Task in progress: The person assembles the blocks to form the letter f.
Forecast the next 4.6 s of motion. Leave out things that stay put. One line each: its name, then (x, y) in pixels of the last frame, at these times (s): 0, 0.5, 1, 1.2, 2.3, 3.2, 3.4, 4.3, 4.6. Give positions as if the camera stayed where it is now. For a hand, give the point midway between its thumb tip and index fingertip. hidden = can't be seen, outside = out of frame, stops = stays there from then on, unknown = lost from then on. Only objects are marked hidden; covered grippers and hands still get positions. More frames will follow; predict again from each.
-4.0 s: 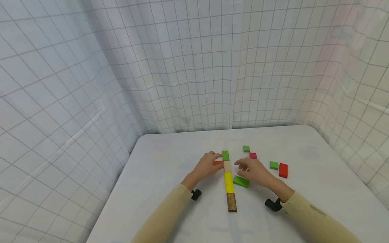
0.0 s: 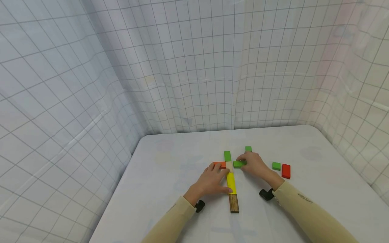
right hand: (232, 164) (231, 164) (231, 164) (231, 164) (239, 160) (271, 164) (275, 165) (277, 170) (277, 171)

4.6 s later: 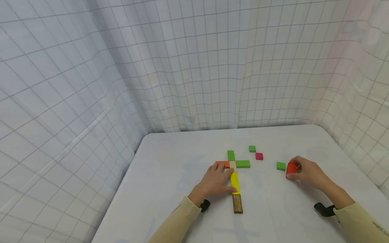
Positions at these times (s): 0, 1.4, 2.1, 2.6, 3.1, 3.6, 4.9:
red rectangular block: (291, 169) (289, 168) (278, 160) (268, 156) (259, 154) (253, 151) (239, 143)
right hand: (282, 171) (281, 164) (270, 156) (260, 152) (252, 150) (245, 147) (232, 140)

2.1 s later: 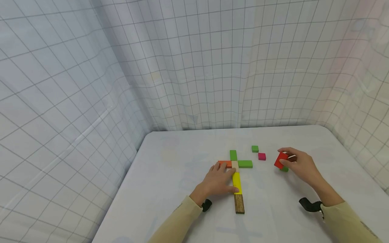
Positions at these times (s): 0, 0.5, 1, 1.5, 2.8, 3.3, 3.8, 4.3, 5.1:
red rectangular block: (281, 161) (271, 156) (262, 154) (255, 151) (242, 143) (238, 144) stops
right hand: (273, 156) (263, 152) (255, 150) (248, 147) (234, 139) (231, 140) stops

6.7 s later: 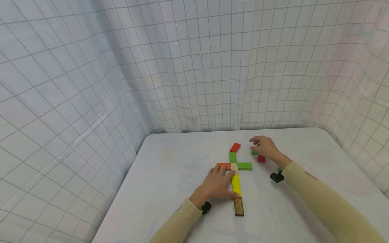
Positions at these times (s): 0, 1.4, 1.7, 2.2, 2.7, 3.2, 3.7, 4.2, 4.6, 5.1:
small green square block: (255, 152) (255, 151) (255, 151) (255, 150) (253, 148) (249, 145) (247, 144) (246, 143) stops

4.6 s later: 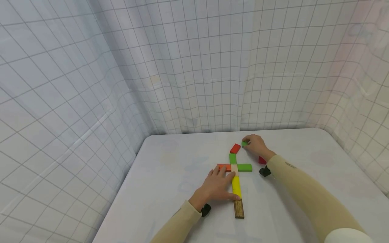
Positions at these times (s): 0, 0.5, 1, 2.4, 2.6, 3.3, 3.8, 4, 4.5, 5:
right hand: (237, 144) (236, 145) (236, 145) (236, 144) (236, 143) (243, 145) (249, 149) (252, 151) (253, 157) (254, 159)

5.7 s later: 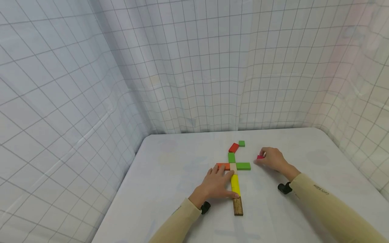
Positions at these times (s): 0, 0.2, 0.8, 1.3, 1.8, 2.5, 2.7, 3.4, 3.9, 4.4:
small magenta square block: (260, 158) (260, 158) (260, 158) (259, 157) (258, 154) (257, 150) (256, 150) (253, 147) (251, 146) (250, 145)
right hand: (251, 160) (251, 160) (252, 160) (252, 157) (250, 155) (249, 150) (249, 150) (246, 147) (244, 145) (243, 145)

